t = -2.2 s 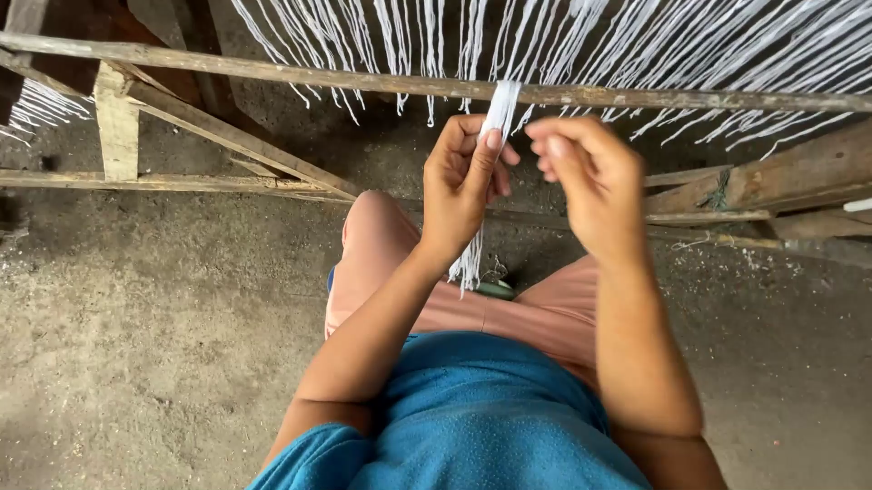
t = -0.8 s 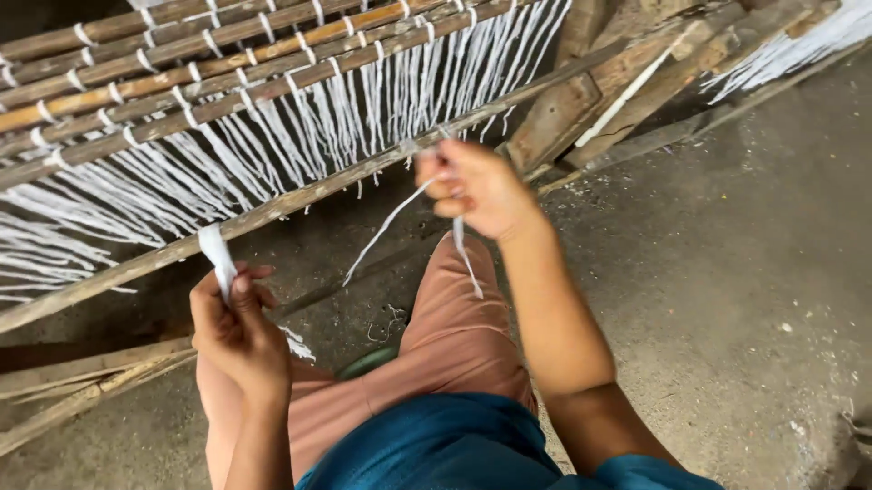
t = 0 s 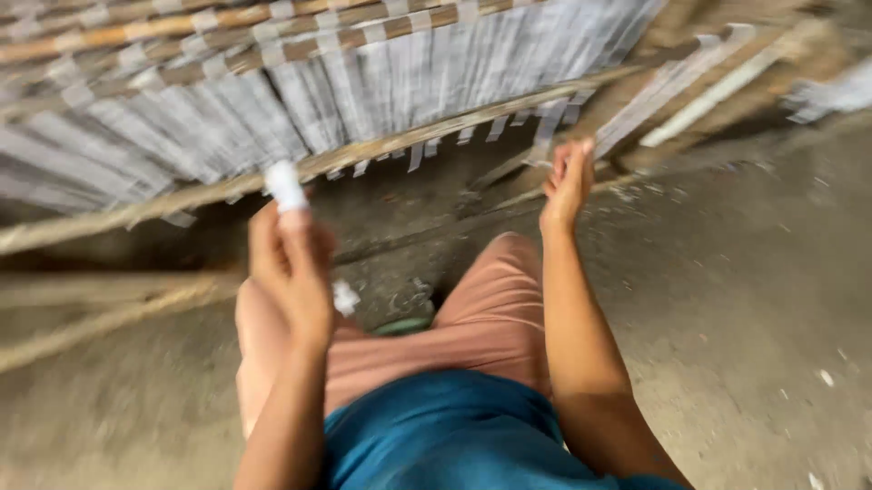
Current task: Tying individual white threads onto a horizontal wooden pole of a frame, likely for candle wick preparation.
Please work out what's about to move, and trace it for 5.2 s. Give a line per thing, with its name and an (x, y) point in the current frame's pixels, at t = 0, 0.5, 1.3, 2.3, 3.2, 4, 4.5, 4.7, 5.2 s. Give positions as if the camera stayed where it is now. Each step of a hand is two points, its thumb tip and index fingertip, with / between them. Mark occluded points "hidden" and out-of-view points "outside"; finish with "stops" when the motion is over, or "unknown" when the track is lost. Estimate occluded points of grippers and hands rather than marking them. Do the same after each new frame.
white thread bundle: (287, 193) (290, 192) (303, 189) (239, 192) (240, 212) (259, 191) (256, 194) (234, 197) (214, 213)
left hand: (294, 224)/(301, 212) (300, 205)/(304, 195) (311, 214)/(315, 200) (241, 215)/(248, 203) (254, 228)/(264, 237) (261, 214)/(279, 209) (265, 210)/(269, 206) (239, 219)/(253, 211) (212, 231)/(239, 228)
right hand: (589, 143)/(558, 155) (318, 178)/(312, 173) (369, 159)/(362, 174) (368, 147)/(371, 152) (619, 94)/(574, 117) (317, 166)/(308, 161) (282, 185)/(285, 180) (305, 166)/(300, 160) (487, 123)/(470, 138)

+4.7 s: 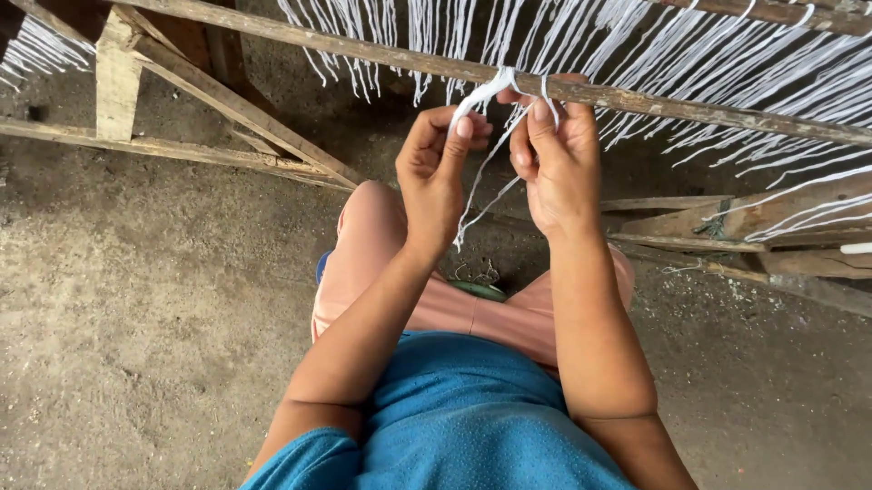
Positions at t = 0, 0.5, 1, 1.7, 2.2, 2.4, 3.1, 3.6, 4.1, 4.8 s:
white thread bundle: (470, 102) (432, 109) (429, 111) (460, 107) (457, 108) (455, 106) (433, 106) (430, 109) (455, 96) (449, 95)
left hand: (465, 124)/(475, 123) (424, 124)/(439, 133) (424, 128)/(441, 136) (461, 130)/(459, 125) (449, 130)/(460, 136) (450, 131)/(459, 131) (435, 115)/(441, 115) (431, 120)/(438, 119) (433, 114)/(461, 120) (431, 118)/(449, 112)
right hand: (534, 105)/(533, 97) (716, 149)/(688, 155) (806, 148)/(744, 150) (478, 121)/(476, 100) (479, 124)/(474, 100) (469, 113)/(471, 97) (703, 135)/(648, 149) (720, 134)/(651, 150) (469, 226)/(472, 236) (536, 102)/(529, 101)

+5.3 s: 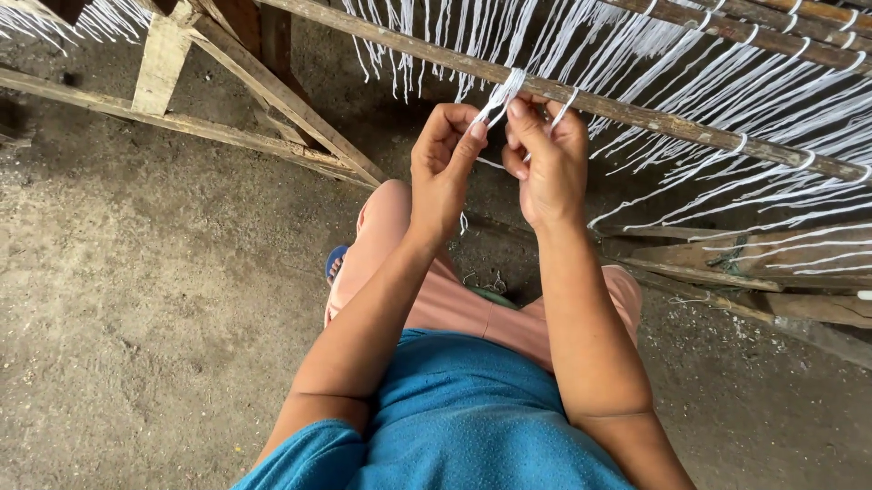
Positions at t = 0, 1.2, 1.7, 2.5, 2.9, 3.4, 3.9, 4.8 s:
white thread bundle: (496, 103) (462, 96) (454, 92) (434, 95) (444, 95) (457, 101) (447, 89) (401, 63)
left hand: (480, 128)/(481, 129) (481, 108)/(484, 121) (459, 106)/(465, 112) (428, 106)/(441, 116) (437, 123)/(441, 117) (434, 130)/(454, 133) (431, 113)/(437, 117) (393, 82)/(397, 86)
right hand: (510, 111)/(512, 101) (512, 109)/(519, 105) (542, 109)/(514, 109) (653, 134)/(617, 143) (554, 172)/(529, 181) (476, 117)/(477, 91) (449, 101)/(458, 90) (570, 99)/(518, 96)

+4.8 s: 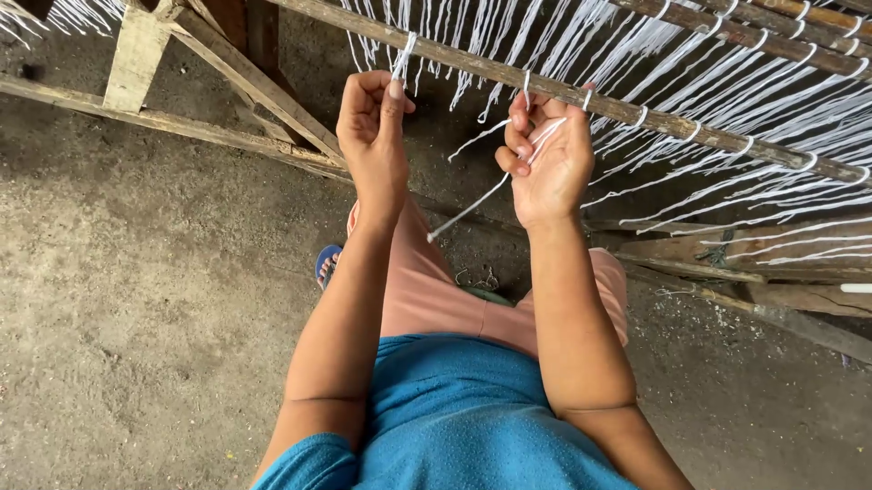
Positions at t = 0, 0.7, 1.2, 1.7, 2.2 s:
white thread bundle: (402, 65) (399, 72) (401, 88) (369, 61) (350, 66)
left hand: (393, 86)/(398, 90) (383, 96)/(394, 99) (402, 102)/(395, 106) (323, 57)/(337, 62) (317, 76)/(329, 82)
right hand: (575, 103)/(520, 100) (424, 186)/(431, 209) (418, 67)/(423, 73) (441, 73)/(443, 85) (371, 68)/(365, 49)

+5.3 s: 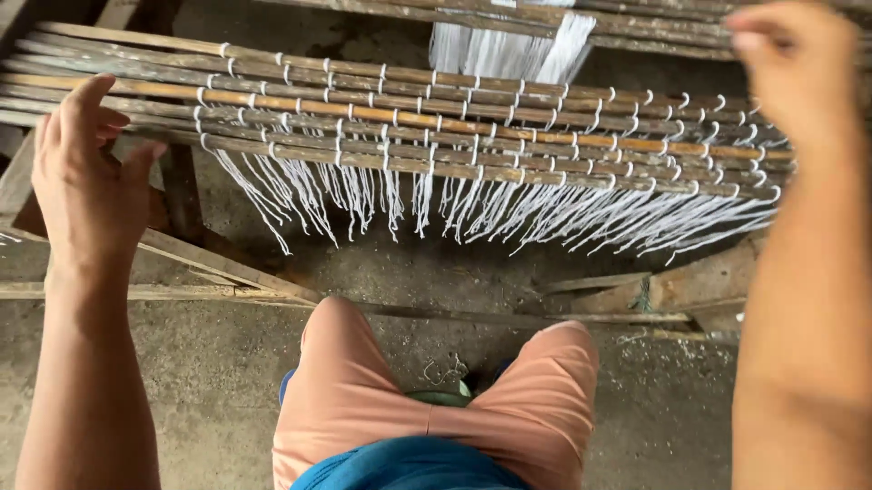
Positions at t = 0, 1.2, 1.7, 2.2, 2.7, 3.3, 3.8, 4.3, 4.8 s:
thick white thread bundle: (567, 48) hidden (469, 259) (445, 231) (439, 229) (438, 236) (438, 235) (400, 234) (367, 238)
dark thin wooden pole: (586, 23) hidden (420, 180) (469, 212) (461, 215) stops
left hand: (162, 144)/(106, 91) (623, 109)/(600, 116) (486, 232)/(498, 211) (435, 255)/(446, 252) (429, 261)/(444, 257) (438, 273)/(443, 272) (444, 273)/(446, 285) (415, 264)/(420, 264) (395, 261)/(398, 264)

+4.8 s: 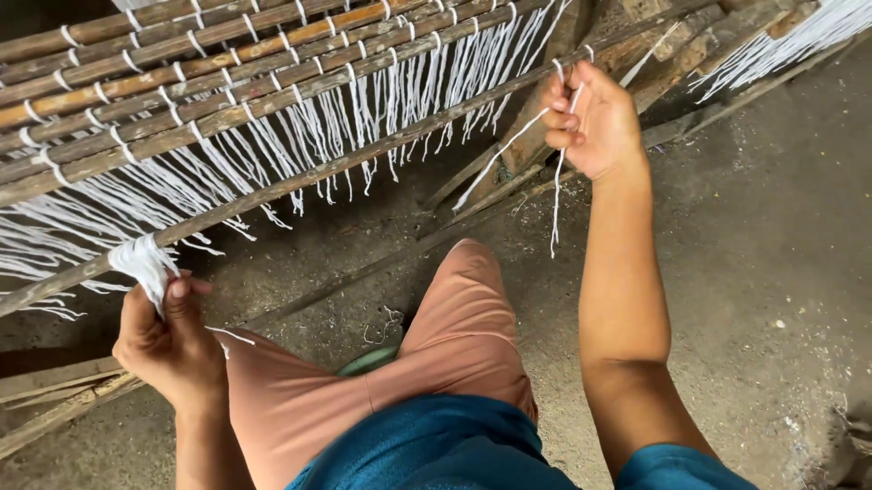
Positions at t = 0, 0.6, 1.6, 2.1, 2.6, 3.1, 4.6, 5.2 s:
thick white thread bundle: (150, 269) (183, 254) (156, 254) (148, 270) (153, 273) (189, 248) (130, 272) (133, 280)
left hand: (173, 281)/(184, 281) (211, 268)/(206, 268) (170, 278)/(179, 269) (172, 282)/(180, 285) (178, 282)/(176, 283) (197, 265)/(196, 258) (159, 280)/(166, 282) (159, 292)/(170, 299)
right hand: (574, 67)/(560, 91) (422, 199)/(417, 212) (203, 221)/(204, 217) (426, 136)/(414, 153) (525, 85)/(492, 116) (321, 252)/(319, 257) (388, 140)/(371, 163) (467, 106)/(439, 140)

